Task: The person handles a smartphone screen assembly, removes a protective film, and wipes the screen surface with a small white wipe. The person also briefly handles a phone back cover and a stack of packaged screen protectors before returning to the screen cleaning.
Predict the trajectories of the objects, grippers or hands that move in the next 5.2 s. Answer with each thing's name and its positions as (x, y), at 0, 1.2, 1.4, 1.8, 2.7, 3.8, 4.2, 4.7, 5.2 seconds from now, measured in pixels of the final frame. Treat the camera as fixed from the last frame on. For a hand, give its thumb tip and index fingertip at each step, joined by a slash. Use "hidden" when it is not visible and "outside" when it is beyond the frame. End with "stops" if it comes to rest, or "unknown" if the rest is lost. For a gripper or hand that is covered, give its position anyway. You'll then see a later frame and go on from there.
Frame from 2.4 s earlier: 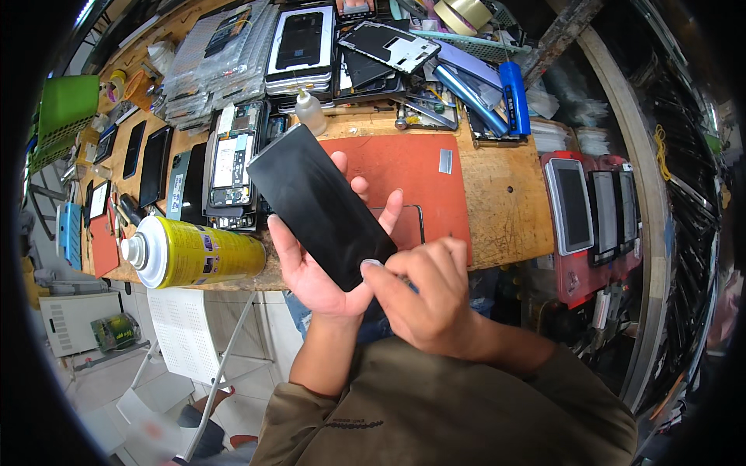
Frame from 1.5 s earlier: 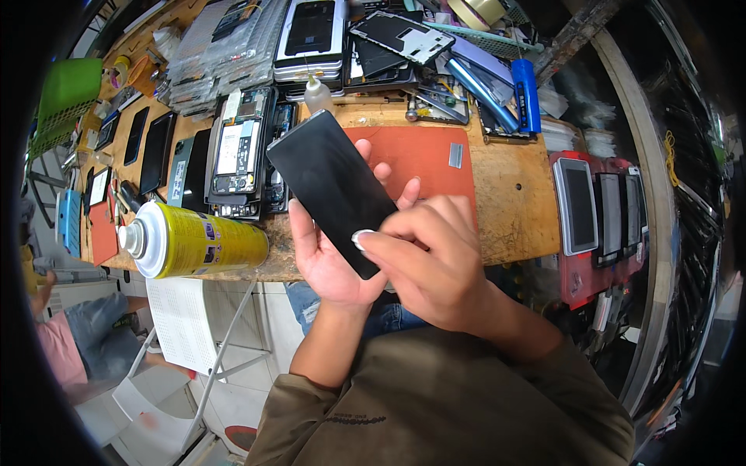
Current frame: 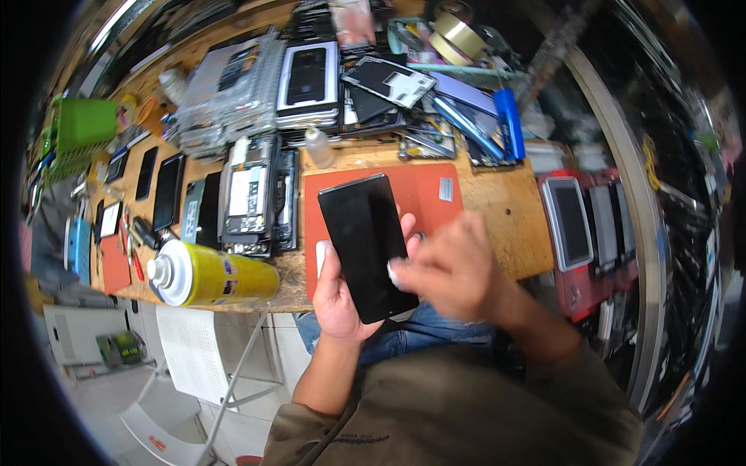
black smartphone screen assembly: (368, 247) (354, 255) (373, 267) (345, 249) (331, 242) (318, 239) (317, 250) stops
small white wipe: (394, 271) (356, 305) (349, 208) (373, 268) (382, 320) (396, 306) (369, 297) (372, 312) (387, 325)
left hand: (324, 247)/(374, 209) (280, 262)/(342, 211) (288, 260)/(351, 213) (291, 250)/(332, 205) (288, 241)/(314, 197) (268, 242)/(313, 194) (268, 257)/(319, 204) (263, 258)/(318, 205) (258, 256)/(312, 204)
right hand: (414, 268)/(404, 262) (377, 307)/(363, 293) (379, 243)/(366, 224) (396, 289)/(380, 274) (394, 311)/(386, 309) (410, 312)/(406, 302) (381, 307)/(377, 296) (387, 320)/(382, 310) (398, 330)/(393, 323)

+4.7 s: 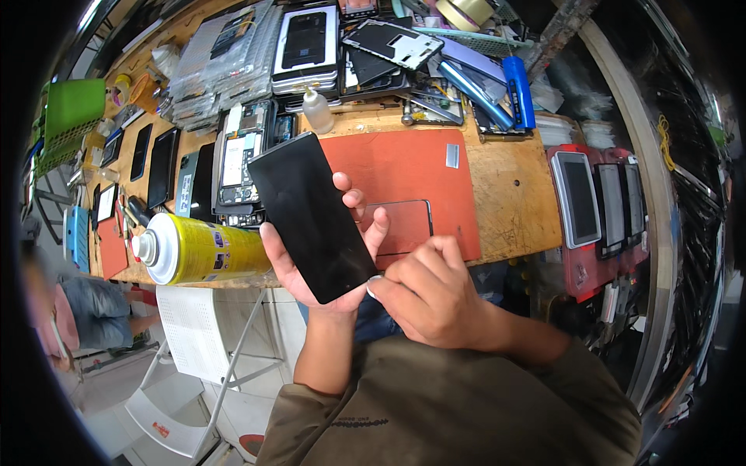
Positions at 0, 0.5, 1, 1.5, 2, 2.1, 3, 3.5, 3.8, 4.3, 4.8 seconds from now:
black smartphone screen assembly: (314, 218) (309, 216) (316, 218) (322, 216) (376, 240) (368, 234) (358, 227) (374, 235) (348, 225) (337, 220) (338, 211)
small white wipe: (373, 285) (389, 300) (384, 282) (396, 290) (381, 163) (383, 208) (358, 169) (338, 177) (357, 318) (339, 308) (335, 283)
left hand: (257, 229)/(315, 170) (252, 227)/(309, 169) (256, 232)/(323, 171) (268, 226)/(325, 164) (315, 239)/(365, 197) (311, 237)/(359, 190) (298, 225)/(339, 180) (317, 224)/(354, 184) (292, 222)/(321, 173) (271, 221)/(307, 167) (271, 215)/(309, 160)
right hand: (389, 294)/(384, 283) (401, 305)/(396, 298) (398, 296)/(383, 279) (401, 299)/(395, 285) (400, 189)/(399, 173) (399, 235)/(392, 219) (389, 196)/(379, 190) (374, 188)/(366, 176) (372, 310)/(364, 302) (353, 304)/(342, 294) (356, 283)/(343, 278)

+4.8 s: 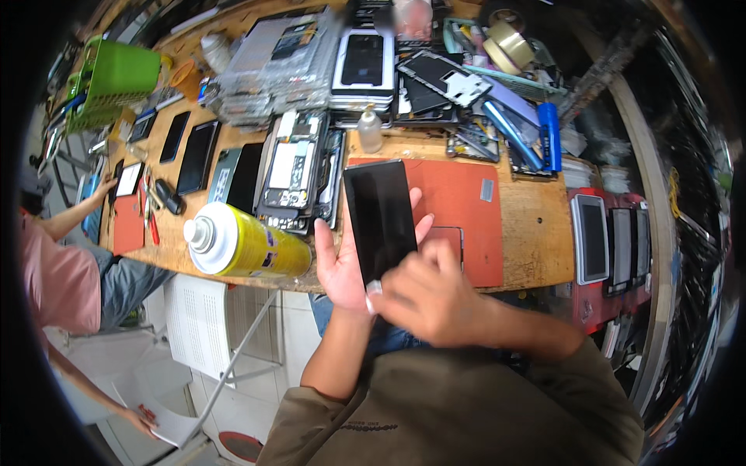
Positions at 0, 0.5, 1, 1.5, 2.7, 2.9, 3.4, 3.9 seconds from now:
black smartphone screen assembly: (381, 228) (373, 223) (390, 229) (392, 230) (367, 219) (371, 221) (378, 237) (382, 235)
small white wipe: (373, 295) (393, 279) (405, 207) (405, 176) (449, 247) (502, 240) (498, 248) (455, 301)
left hand: (315, 223)/(360, 176) (329, 217)/(353, 176) (343, 222)/(381, 181) (337, 219)/(380, 181) (319, 216)/(336, 171) (321, 214)/(344, 170) (326, 234)/(357, 183) (332, 229)/(356, 182)
right hand: (392, 297)/(381, 290) (408, 286)/(397, 275) (420, 231)/(421, 222) (423, 202)/(421, 189) (449, 262)/(451, 254) (502, 245)/(506, 240) (500, 252)/(504, 248) (462, 305)/(467, 299)

